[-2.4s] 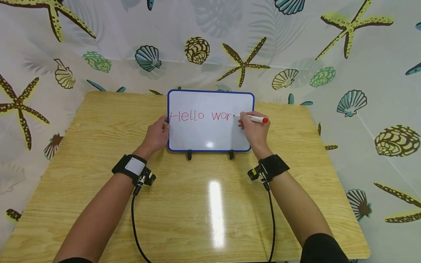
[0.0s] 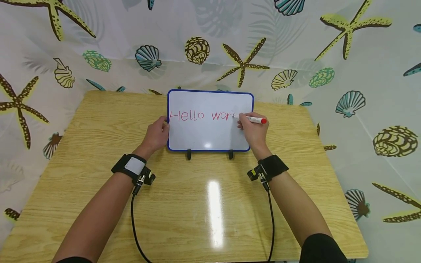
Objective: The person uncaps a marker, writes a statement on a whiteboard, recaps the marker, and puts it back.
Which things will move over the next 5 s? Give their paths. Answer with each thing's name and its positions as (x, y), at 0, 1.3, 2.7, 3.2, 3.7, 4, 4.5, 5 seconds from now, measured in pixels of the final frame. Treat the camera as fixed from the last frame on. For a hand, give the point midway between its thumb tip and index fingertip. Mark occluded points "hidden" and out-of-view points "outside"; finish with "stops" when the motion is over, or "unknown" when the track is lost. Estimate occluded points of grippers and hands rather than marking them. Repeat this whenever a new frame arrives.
white marker with red end: (251, 119) (254, 119) (255, 119) (256, 121) (259, 117) (260, 115) (260, 115) (258, 118)
right hand: (240, 116) (243, 116) (243, 116) (244, 118) (247, 114) (249, 112) (248, 112) (246, 115)

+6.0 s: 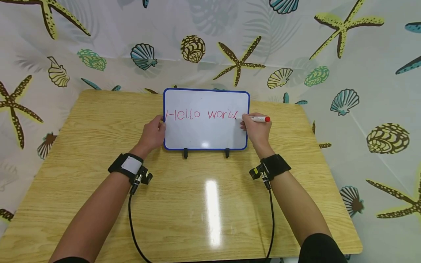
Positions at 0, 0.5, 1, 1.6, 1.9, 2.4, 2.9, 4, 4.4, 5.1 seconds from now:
right hand: (243, 116) (243, 116) (243, 114) (247, 113) (249, 111) (248, 109) (248, 114) (248, 117) stops

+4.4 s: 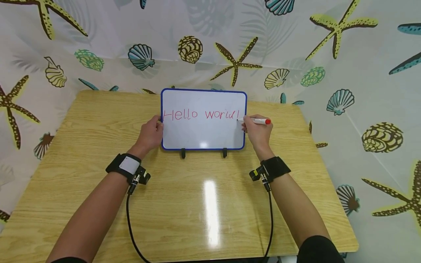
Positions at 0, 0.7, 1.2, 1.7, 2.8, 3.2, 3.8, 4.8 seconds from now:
white marker with red end: (255, 121) (255, 121) (254, 121) (256, 120) (239, 125) (240, 130) (242, 132) (242, 138)
red marker cap: hidden hidden hidden hidden hidden (141, 139) (140, 140) (180, 146)
left hand: (166, 121) (166, 121) (166, 121) (166, 122) (143, 135) (147, 140) (147, 141) (188, 148)
right hand: (245, 118) (245, 118) (244, 118) (245, 118) (228, 123) (230, 128) (231, 130) (226, 136)

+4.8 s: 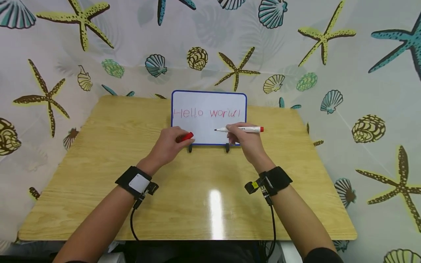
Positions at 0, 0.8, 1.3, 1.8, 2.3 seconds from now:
white marker with red end: (241, 129) (229, 140) (229, 144) (225, 149) hidden
red marker cap: (187, 137) (201, 148) (202, 151) (200, 156) hidden
left hand: (195, 139) (209, 151) (210, 155) (208, 161) unknown
right hand: (227, 127) (211, 143) (212, 148) (210, 152) unknown

